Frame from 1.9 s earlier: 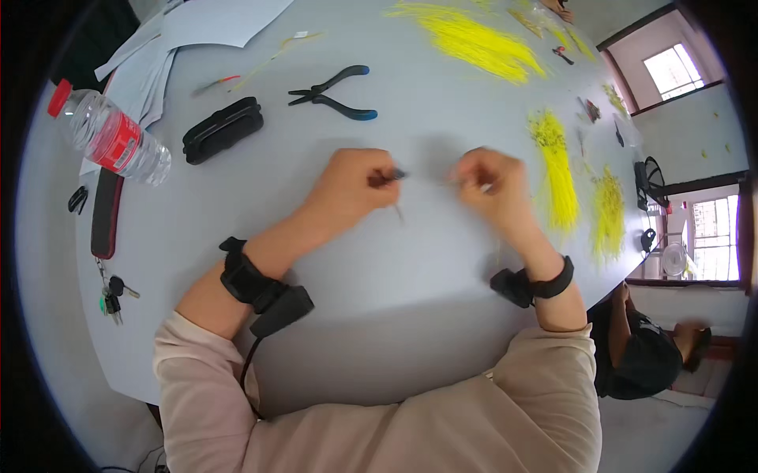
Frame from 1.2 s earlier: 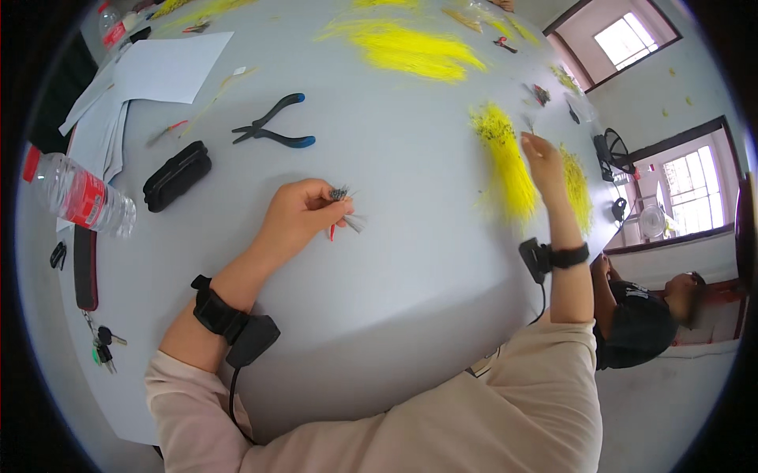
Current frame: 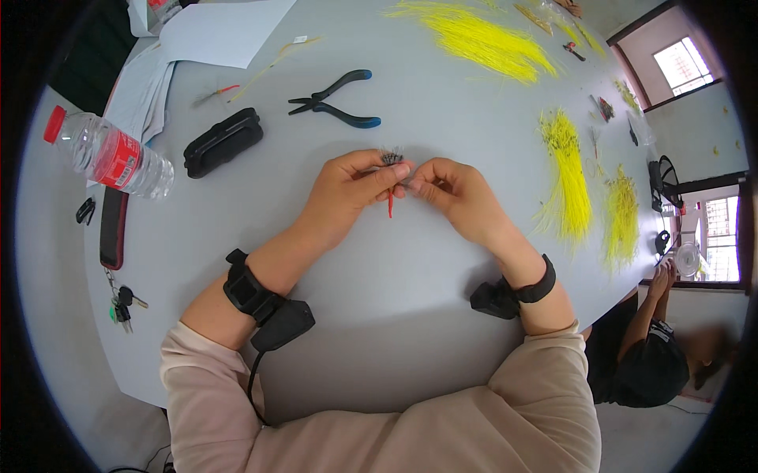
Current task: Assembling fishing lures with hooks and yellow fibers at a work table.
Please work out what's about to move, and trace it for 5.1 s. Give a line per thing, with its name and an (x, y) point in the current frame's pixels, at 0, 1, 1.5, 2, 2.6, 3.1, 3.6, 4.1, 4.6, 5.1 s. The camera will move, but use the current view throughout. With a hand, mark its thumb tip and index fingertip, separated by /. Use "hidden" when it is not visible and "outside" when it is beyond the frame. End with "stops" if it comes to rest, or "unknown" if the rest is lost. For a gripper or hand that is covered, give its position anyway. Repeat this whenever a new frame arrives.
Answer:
bundle of metal hooks with red tie: (392, 163) (402, 180) (395, 171) (390, 168) stops
left hand: (402, 171)/(406, 171) (409, 192)/(414, 187) (407, 181)/(408, 175) (404, 175)/(403, 175) (400, 172)/(401, 173) (400, 176)/(400, 177) stops
right hand: (417, 183)/(418, 185) (421, 187)/(425, 182) (424, 175)/(423, 175) (416, 177)/(416, 177) (441, 167)/(438, 167) (548, 79)/(548, 82) (531, 76)/(533, 83) (526, 73)/(536, 81) (568, 62)/(567, 64) (646, 53)/(636, 50)

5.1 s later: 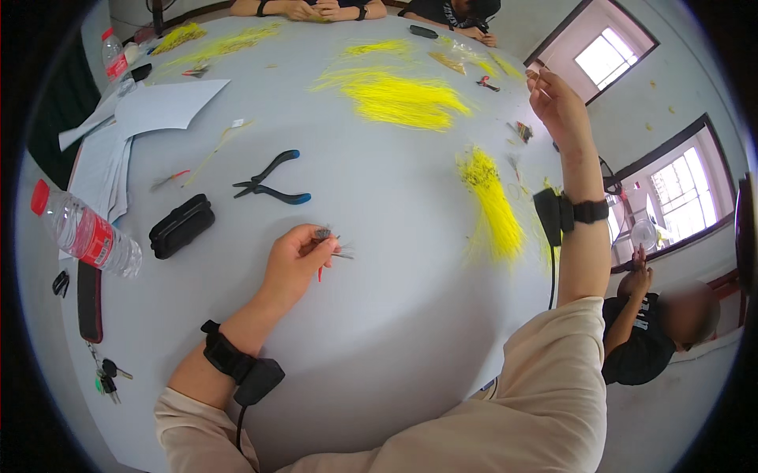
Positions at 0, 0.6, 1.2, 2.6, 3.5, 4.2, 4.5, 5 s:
bundle of metal hooks with red tie: (323, 236) (307, 221) (307, 220) (315, 224) (321, 227) (323, 229) stops
thin yellow fiber strand: hidden (373, 238) (374, 252) (343, 214) (339, 226) stops
thin yellow fiber strand: hidden (381, 291) (386, 271) (350, 354) stops
left hand: (334, 242)/(335, 242) (318, 226)/(322, 226) (319, 226)/(321, 224) (326, 227)/(329, 228) (332, 233)/(334, 232) (333, 236)/(336, 233) (334, 238)/(337, 235) (337, 242)/(337, 238)
right hand: (545, 72)/(536, 72) (406, 224)/(400, 229) (380, 338)/(365, 326) (361, 201)/(359, 201) (349, 225)/(347, 224) (347, 226)/(343, 225) (346, 225)/(341, 225) (345, 235)/(340, 228)

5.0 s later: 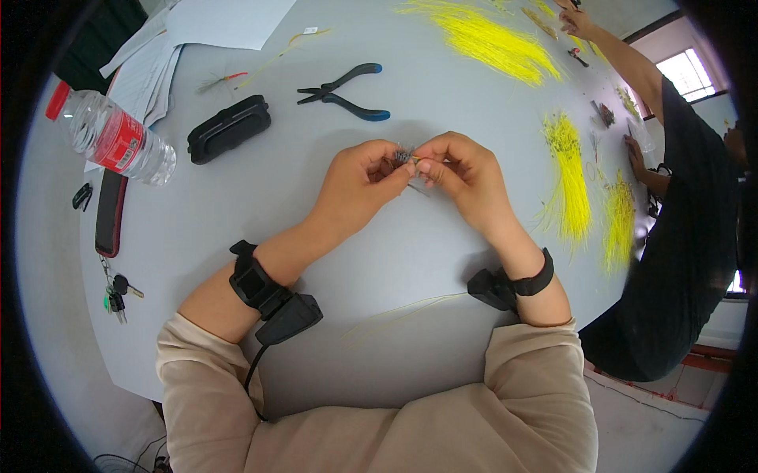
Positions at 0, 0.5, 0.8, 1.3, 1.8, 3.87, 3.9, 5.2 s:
bundle of metal hooks with red tie: (402, 158) (403, 160) (403, 161) (411, 161) (417, 171) (399, 155) (400, 155) (416, 173)
thin yellow fiber strand: (417, 160) (420, 167) (427, 164) (442, 167) (450, 176) hidden hidden hidden
thin yellow fiber strand: (409, 306) (409, 306) (409, 306) (409, 306) (409, 306) (425, 302) (426, 302) (397, 237)
left hand: (413, 172)/(412, 167) (410, 170)/(408, 167) (406, 174)/(401, 175) (413, 178)/(399, 180) (419, 186)/(404, 187) (407, 167)/(394, 174) (408, 167)/(395, 174) (421, 186)/(419, 190)
right hand: (423, 165)/(420, 156) (422, 172)/(426, 165) (435, 171)/(439, 162) (448, 176)/(451, 167) (457, 184)/(460, 176) (500, 287)/(503, 283) (500, 286)/(504, 283) (448, 162)/(447, 153)

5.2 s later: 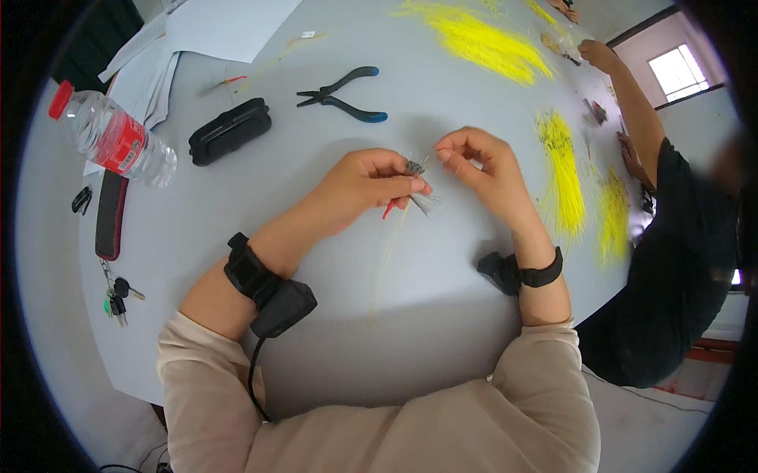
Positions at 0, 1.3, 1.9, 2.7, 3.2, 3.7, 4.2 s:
bundle of metal hooks with red tie: (413, 171) (408, 160) (400, 153) stops
left hand: (419, 184)/(416, 188) (417, 174)/(414, 176) (411, 163)/(406, 168) (411, 163)/(404, 174) (410, 166)/(401, 176) (411, 168)/(405, 174) (407, 172)/(400, 176)
right hand: (444, 160)/(443, 152) (436, 163)/(430, 162) (442, 147)/(430, 137) (424, 170)/(430, 112) (427, 172)/(435, 112) (433, 159)/(431, 152) (424, 166)/(427, 161)

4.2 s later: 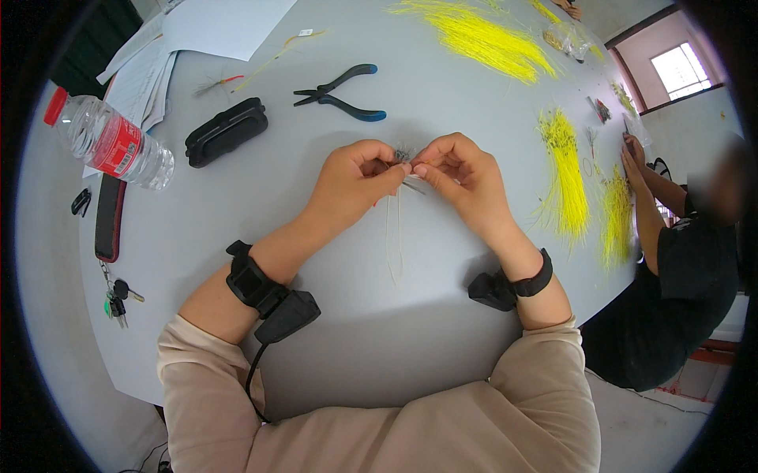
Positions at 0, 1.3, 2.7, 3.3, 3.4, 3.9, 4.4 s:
bundle of metal hooks with red tie: (400, 158) (404, 164) (414, 191) (414, 200) (414, 197) (416, 201) (419, 205)
left hand: (406, 172)/(399, 176) (409, 174)/(404, 175) (417, 200)/(399, 198) (411, 209)/(401, 206) (410, 206)/(401, 203) (412, 210)/(402, 207) (413, 213)/(403, 207)
right hand: (424, 166)/(426, 160) (421, 173)/(430, 166) (441, 201)/(448, 182) (437, 212)/(435, 197) (438, 209)/(434, 192) (441, 212)/(446, 202) (448, 212)/(459, 207)

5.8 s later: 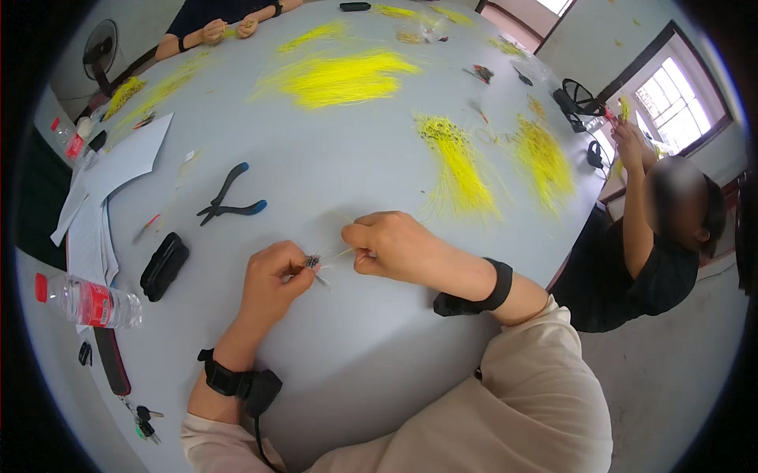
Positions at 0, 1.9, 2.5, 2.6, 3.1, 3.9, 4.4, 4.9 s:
bundle of metal hooks with red tie: (311, 263) (314, 239) (313, 241) (313, 239) (323, 241) (322, 240) (306, 246) (312, 243)
left hand: (312, 267)/(300, 274) (321, 247)/(318, 244) (319, 250)/(316, 246) (318, 248)/(317, 245) (329, 249)/(325, 247) (325, 249)/(321, 248) (312, 252)/(308, 253) (317, 250)/(312, 249)
right hand: (371, 253)/(372, 245) (720, 305)/(737, 263) (659, 393)/(684, 358) (631, 439)/(636, 429) (528, 397)/(523, 391) (521, 402)/(515, 403) (535, 391)/(513, 396) (540, 376)/(523, 380)

